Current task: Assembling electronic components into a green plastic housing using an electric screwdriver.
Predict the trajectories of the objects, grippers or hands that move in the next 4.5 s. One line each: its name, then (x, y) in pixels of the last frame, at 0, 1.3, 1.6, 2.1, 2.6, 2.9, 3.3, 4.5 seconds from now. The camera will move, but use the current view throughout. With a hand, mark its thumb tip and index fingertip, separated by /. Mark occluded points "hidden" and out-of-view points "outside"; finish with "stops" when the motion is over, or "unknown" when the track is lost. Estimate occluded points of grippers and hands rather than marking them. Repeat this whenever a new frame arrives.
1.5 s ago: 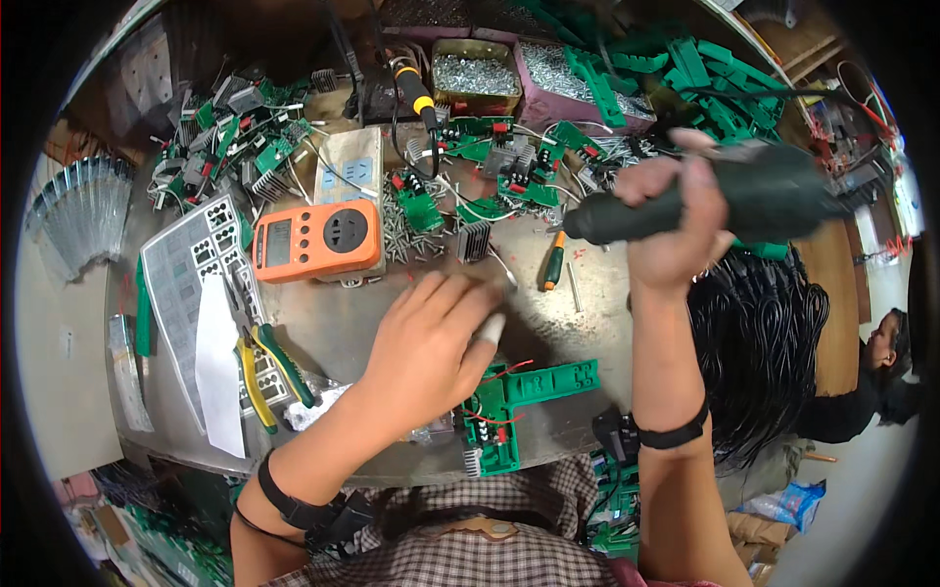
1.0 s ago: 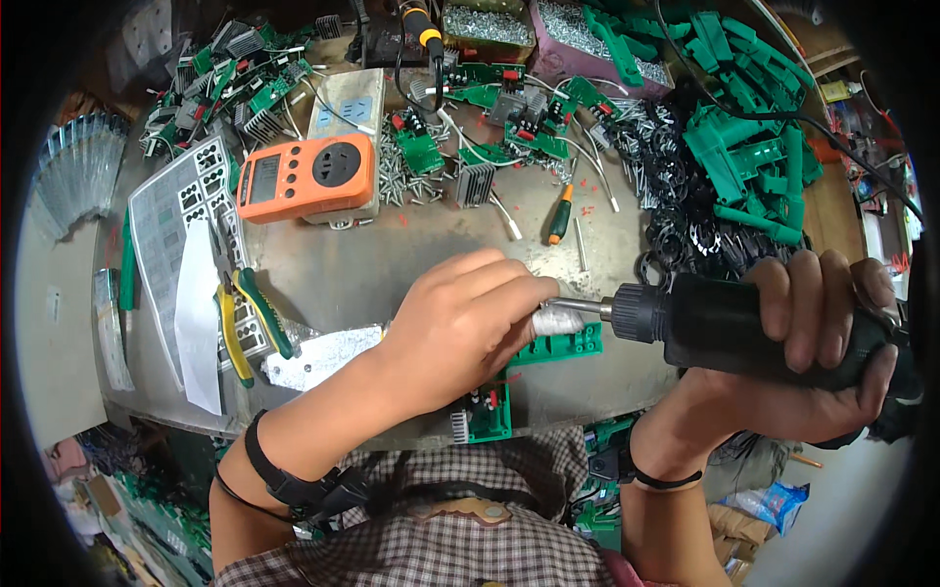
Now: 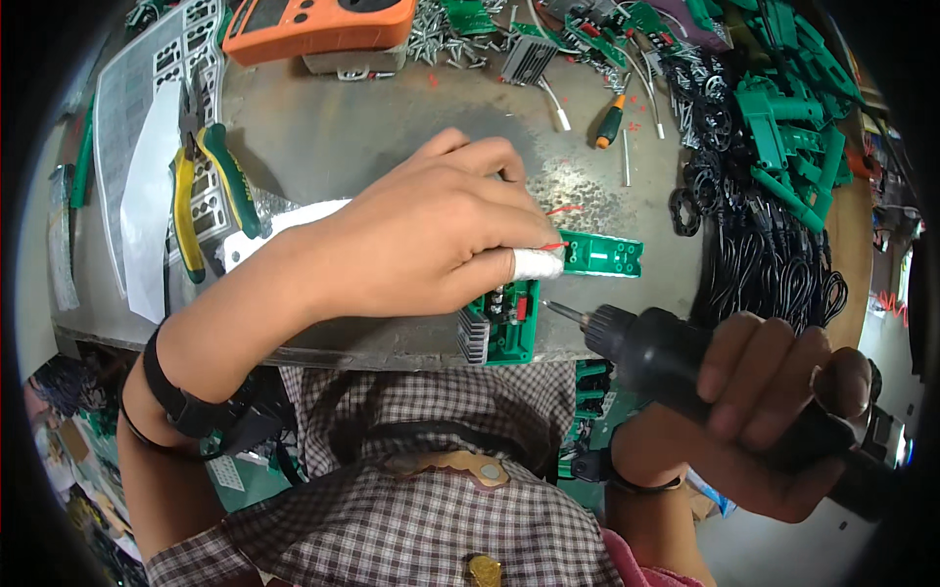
black electric screwdriver: (727, 393) (706, 354) (751, 369) (758, 386) (765, 398) (769, 398) (767, 399) (683, 373)
green plastic housing with circuit board and metal plate: (514, 291) (516, 286) (516, 281) (533, 281) (533, 281) (533, 281) (533, 281) (518, 295)
left hand: (519, 276)/(542, 249) (496, 256)/(537, 229) (495, 249)/(539, 222) (518, 276)/(575, 209) (529, 313)/(580, 301) (528, 315)/(579, 305) (520, 317)/(585, 304) (489, 263)/(532, 243)
right hand: (822, 508)/(857, 391) (804, 433)/(802, 289) (857, 459)/(874, 342) (851, 481)/(879, 361) (861, 500)/(894, 412) (861, 500)/(895, 417) (861, 494)/(891, 418) (746, 489)/(742, 364)

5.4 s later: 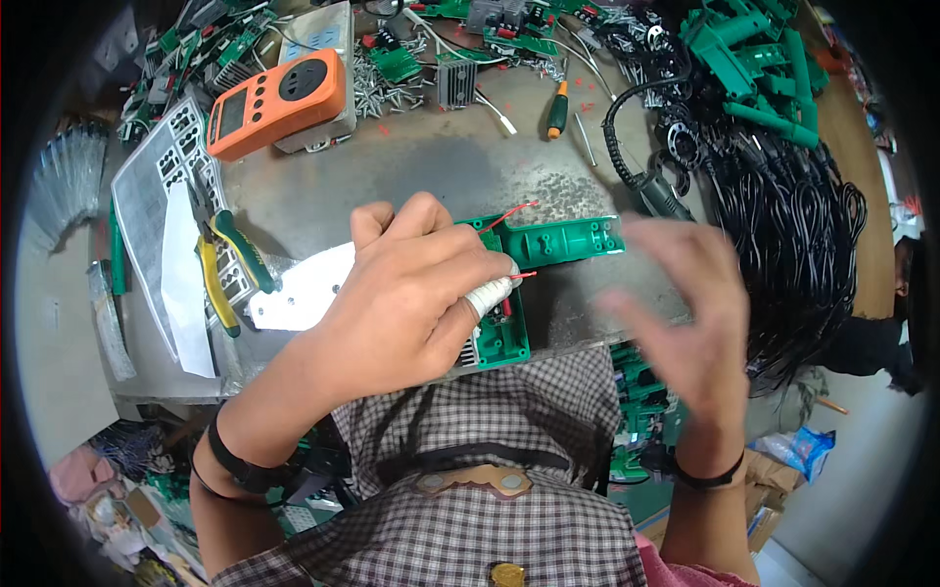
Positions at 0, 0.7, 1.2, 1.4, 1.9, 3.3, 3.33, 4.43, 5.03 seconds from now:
black electric screwdriver: (670, 208) (670, 208) (670, 208) (670, 208) (670, 208) (657, 315) (644, 319) (701, 344) (698, 244)
green plastic housing with circuit board and metal plate: (507, 261) (498, 258) (491, 279) (496, 276) (495, 278) (515, 274) (515, 276) (524, 269) (450, 263)
left hand: (470, 296)/(504, 276) (457, 310)/(488, 278) (442, 306)/(482, 242) (443, 306)/(492, 237) (435, 311)/(505, 243) (442, 307)/(496, 236) (443, 309)/(497, 237) (454, 308)/(507, 229) (420, 329)/(376, 217)
right hand: (631, 282)/(646, 226) (518, 302)/(531, 288) (505, 310)/(520, 292) (513, 322)/(525, 293) (610, 276)/(619, 267) (836, 350)/(779, 200) (831, 364)/(772, 202) (538, 366)/(576, 233) (780, 251)/(794, 238)

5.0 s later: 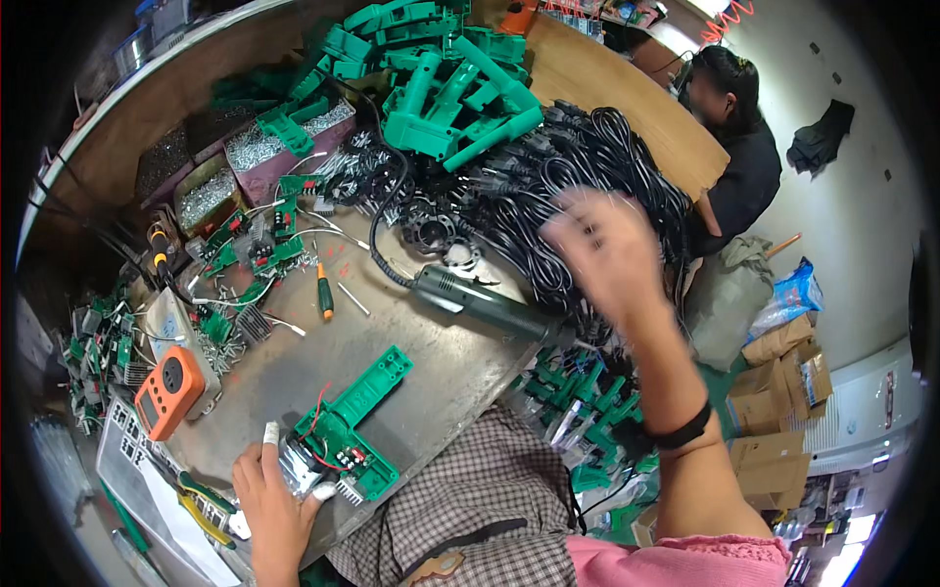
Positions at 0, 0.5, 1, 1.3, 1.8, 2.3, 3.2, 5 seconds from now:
green plastic housing with circuit board and metal plate: (338, 433) (340, 425) (340, 425) (340, 425) (340, 425) (340, 425) (339, 427) (364, 434)
bundled black power cord: hidden (618, 140) (391, 233) (374, 297) (366, 291) (369, 306) (383, 311) (387, 276)
left hand: (339, 489)/(267, 433) (332, 506)/(291, 459) (430, 503)/(425, 456) (326, 463)/(288, 420) (339, 457)/(333, 440) (334, 482)/(330, 462) (281, 422)/(293, 400) (339, 427)/(343, 363)
right hand: (561, 242)/(570, 216) (617, 153)/(606, 146) (391, 249)/(385, 195) (388, 455)/(387, 457) (371, 446)/(363, 439) (352, 426)/(351, 425) (373, 435)/(369, 424) (496, 296)/(471, 222)

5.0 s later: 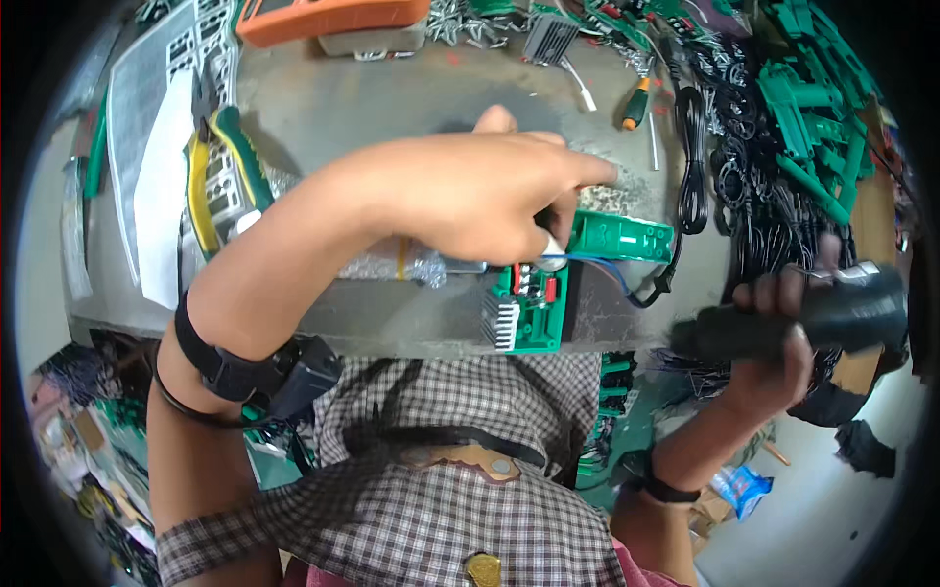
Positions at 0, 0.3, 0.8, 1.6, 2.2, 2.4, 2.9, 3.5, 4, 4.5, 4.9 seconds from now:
black electric screwdriver: (793, 320) (717, 349) (700, 349) (722, 273) (733, 285) stops
green plastic housing with circuit board and metal plate: (543, 271) (549, 276) (549, 281) (545, 259) (557, 246) (556, 236) (556, 236) (548, 255) stops
bundled black power cord: (693, 164) (693, 164) (693, 164) (693, 164) (704, 166) (699, 164) (695, 155) (708, 178) (714, 139) stops
left hand: (528, 238)/(597, 182) (539, 242)/(603, 185) (542, 254)/(605, 191) (576, 205)/(572, 187) (534, 207)/(552, 179) (536, 194)/(545, 175) (550, 204)/(569, 171) (522, 233)/(556, 221) (542, 228)/(552, 229) (550, 256)/(562, 235) (506, 276)/(540, 251)
right hand: (807, 324)/(817, 247) (816, 486)/(842, 329) (769, 505)/(803, 373) (710, 304)/(745, 273) (604, 302)/(615, 284) (597, 228)/(601, 221) (557, 228)/(569, 217) (684, 269)/(696, 248) (604, 244)/(604, 197) (599, 255)/(617, 234) (592, 267)/(601, 257)

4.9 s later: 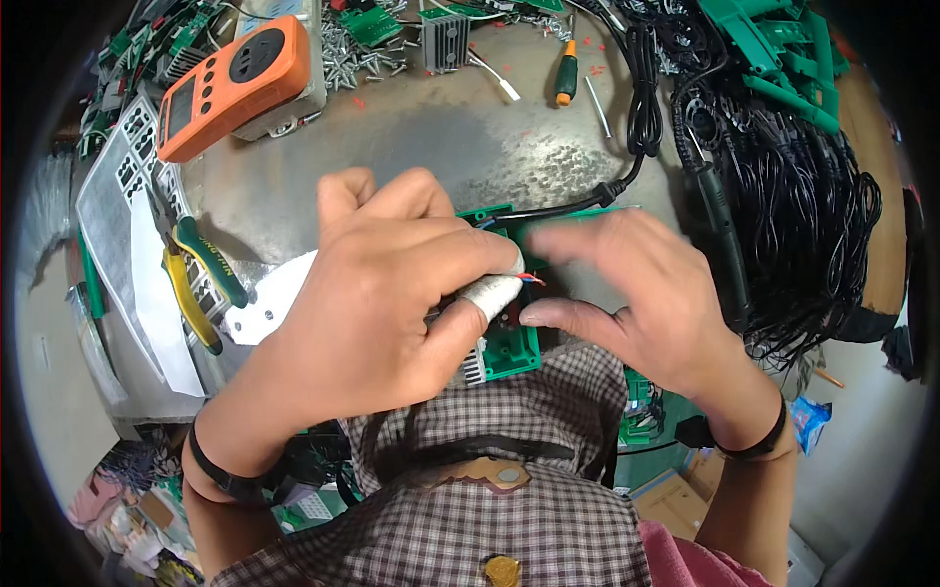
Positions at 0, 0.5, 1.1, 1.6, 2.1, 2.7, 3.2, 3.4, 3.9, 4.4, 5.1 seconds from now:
black electric screwdriver: (724, 238) (724, 238) (724, 238) (724, 238) (724, 238) (724, 238) (724, 238) (724, 238) (712, 210) (725, 288) (635, 388)
green plastic housing with circuit board and metal plate: (508, 279) (508, 279) (508, 279) (508, 279) (508, 279) (508, 279) (503, 264) (495, 262) (493, 270) (500, 279) (492, 277)
bundled black power cord: (643, 91) (629, 94) (627, 101) (638, 111) (627, 99) stops
left hand: (457, 302)/(481, 270) (463, 310)/(482, 278) (451, 309)/(486, 281) (445, 314)/(486, 286) (448, 312)/(490, 269) (419, 317)/(473, 235) (418, 317)/(490, 214) (414, 323)/(471, 213) (416, 316)/(470, 232) (425, 306)/(492, 244) (445, 309)/(492, 235)
right hand: (539, 269)/(549, 254) (520, 296)/(535, 266) (544, 281)/(542, 321) (531, 304)/(525, 314) (500, 315)/(520, 305) (499, 309)/(510, 292) (558, 290)/(565, 277) (596, 282)/(600, 264) (700, 234)/(730, 196) (877, 306)/(795, 131) unknown

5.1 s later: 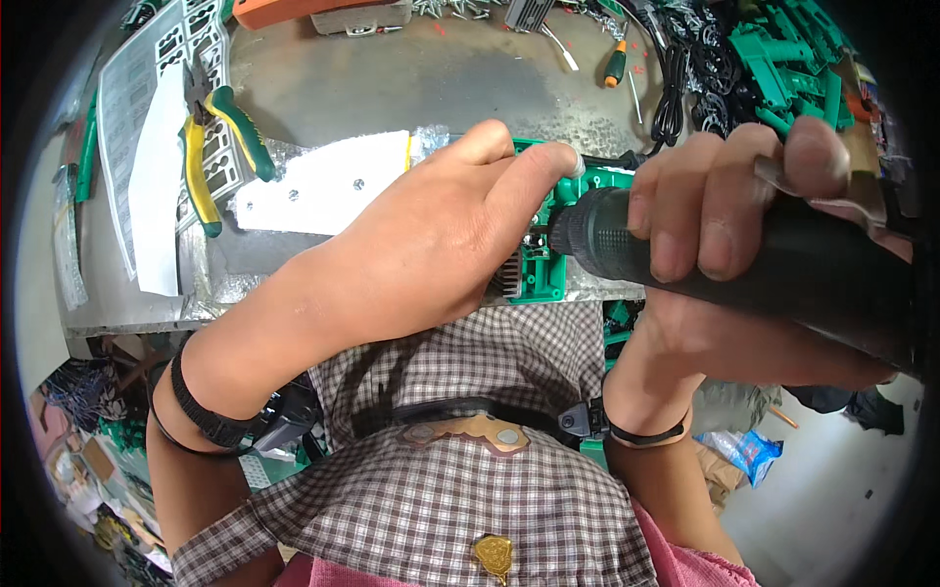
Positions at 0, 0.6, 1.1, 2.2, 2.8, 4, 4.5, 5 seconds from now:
black electric screwdriver: (742, 252) (752, 244) (760, 241) (734, 232) (734, 232) (734, 232) (734, 232) (744, 277)
green plastic housing with circuit board and metal plate: (546, 208) (540, 200) (547, 208) (554, 176) (554, 176) (563, 207) (551, 207) (545, 214)
left hand: (488, 234)/(567, 162) (475, 221)/(566, 151) (477, 221)/(562, 165) (498, 228)/(583, 171) (507, 249)/(586, 217) (470, 237)/(565, 163) (470, 236)/(546, 168) (472, 238)/(559, 179)

